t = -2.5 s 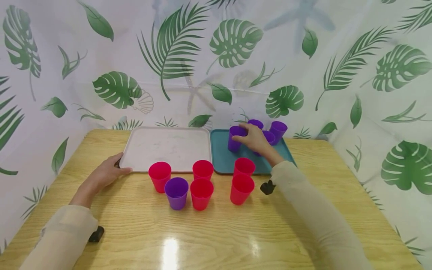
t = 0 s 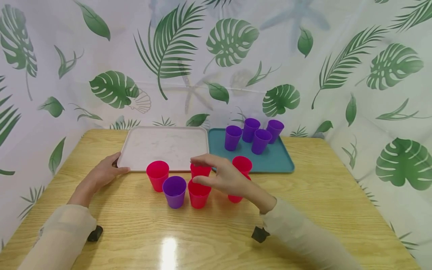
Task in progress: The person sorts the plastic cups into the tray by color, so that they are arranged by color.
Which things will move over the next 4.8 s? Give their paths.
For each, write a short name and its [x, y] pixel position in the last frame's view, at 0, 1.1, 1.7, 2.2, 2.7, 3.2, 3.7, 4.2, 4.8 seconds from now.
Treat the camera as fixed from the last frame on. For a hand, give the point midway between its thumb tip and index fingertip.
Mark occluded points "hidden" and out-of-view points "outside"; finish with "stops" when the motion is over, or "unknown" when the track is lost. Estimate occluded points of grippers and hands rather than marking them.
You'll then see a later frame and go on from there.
purple plastic cup: [175, 192] [175, 192] [175, 192] [174, 192] [173, 190] [181, 173] [207, 145] [230, 134] [237, 138]
right hand: [201, 168] [186, 181] [184, 182] [182, 184] [182, 182] [189, 165] [215, 138] [237, 127] [244, 130]

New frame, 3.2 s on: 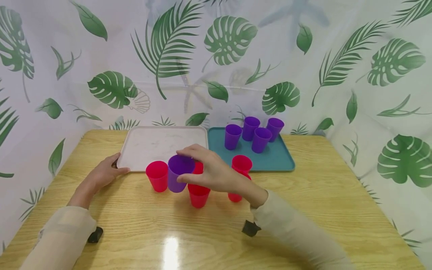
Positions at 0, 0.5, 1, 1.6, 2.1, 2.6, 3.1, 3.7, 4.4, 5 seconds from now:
purple plastic cup: [180, 173] [206, 144] [229, 133] [237, 137] [229, 146] [225, 153] stops
right hand: [188, 164] [214, 137] [236, 126] [243, 129] [234, 139] [230, 145] [230, 146] [245, 135] [282, 131] [298, 139]

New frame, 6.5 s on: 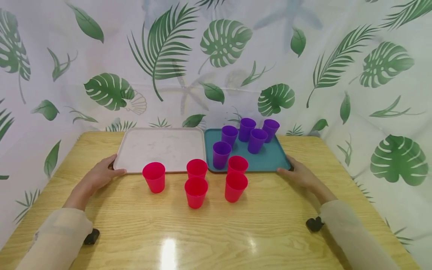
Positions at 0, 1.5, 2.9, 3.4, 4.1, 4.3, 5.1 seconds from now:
red plastic cup: [154, 177] [154, 177] [158, 180] [155, 176] [143, 150] [140, 146] [136, 132]
left hand: [136, 159] [159, 160] [173, 172] [171, 167] [158, 144] [156, 140] [149, 125]

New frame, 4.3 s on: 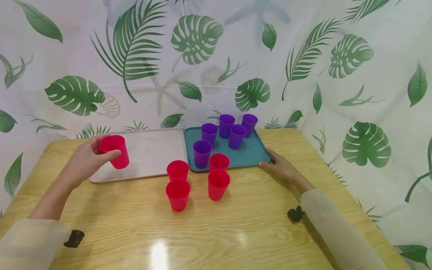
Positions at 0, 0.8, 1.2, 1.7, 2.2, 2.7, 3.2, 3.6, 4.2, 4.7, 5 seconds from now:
red plastic cup: [115, 151] [108, 136] [106, 134] [109, 138] stops
left hand: [132, 143] [124, 128] [119, 127] [122, 133] [123, 135] [116, 125] [102, 118] [113, 125] [151, 154] [174, 172] [180, 180]

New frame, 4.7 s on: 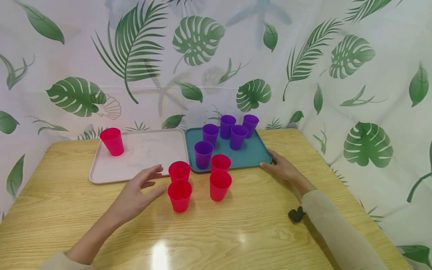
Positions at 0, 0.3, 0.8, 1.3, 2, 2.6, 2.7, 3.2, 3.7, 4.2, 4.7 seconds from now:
red plastic cup: [180, 196] [180, 196] [181, 196] [186, 203] [180, 208] [155, 201] [151, 197] [140, 181] [140, 169] [142, 157] [140, 147]
left hand: [175, 173] [182, 181] [188, 186] [198, 193] [193, 196] [170, 189] [166, 186] [156, 170] [156, 159] [155, 148] [153, 139]

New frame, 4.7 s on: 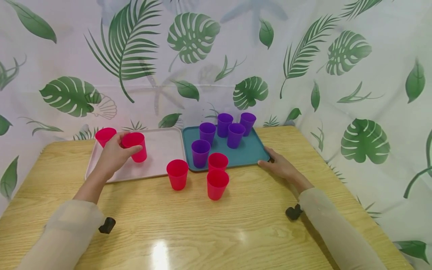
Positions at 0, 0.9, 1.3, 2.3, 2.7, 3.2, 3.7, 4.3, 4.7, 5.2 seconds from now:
left hand: [149, 139] [149, 137] [148, 137] [149, 129] [163, 143] [173, 156] [181, 163] [188, 165] [192, 167] [184, 165]

